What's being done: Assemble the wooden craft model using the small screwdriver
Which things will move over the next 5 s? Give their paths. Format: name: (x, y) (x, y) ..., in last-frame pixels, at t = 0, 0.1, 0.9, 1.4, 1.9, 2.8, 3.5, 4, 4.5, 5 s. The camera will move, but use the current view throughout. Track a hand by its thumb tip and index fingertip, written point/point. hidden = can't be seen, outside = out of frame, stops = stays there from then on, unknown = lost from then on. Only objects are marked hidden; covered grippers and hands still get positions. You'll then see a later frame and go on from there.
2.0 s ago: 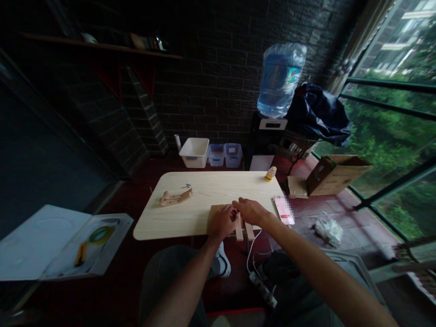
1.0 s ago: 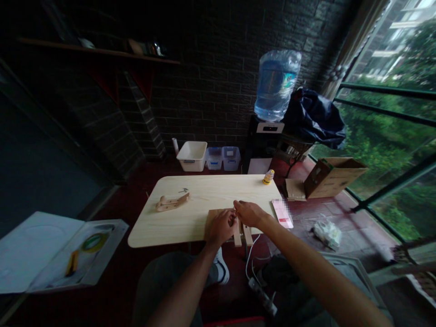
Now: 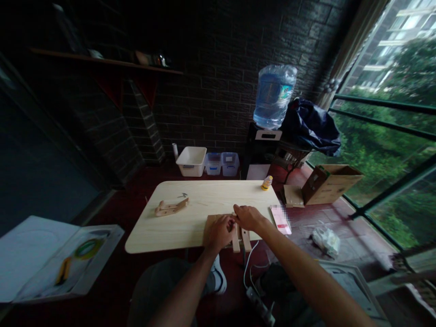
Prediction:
right hand: (234, 218)/(236, 212) (235, 218)/(235, 213) (236, 220)/(238, 214) (237, 220)/(235, 215) (238, 219)/(235, 215) (239, 223)/(234, 218) stops

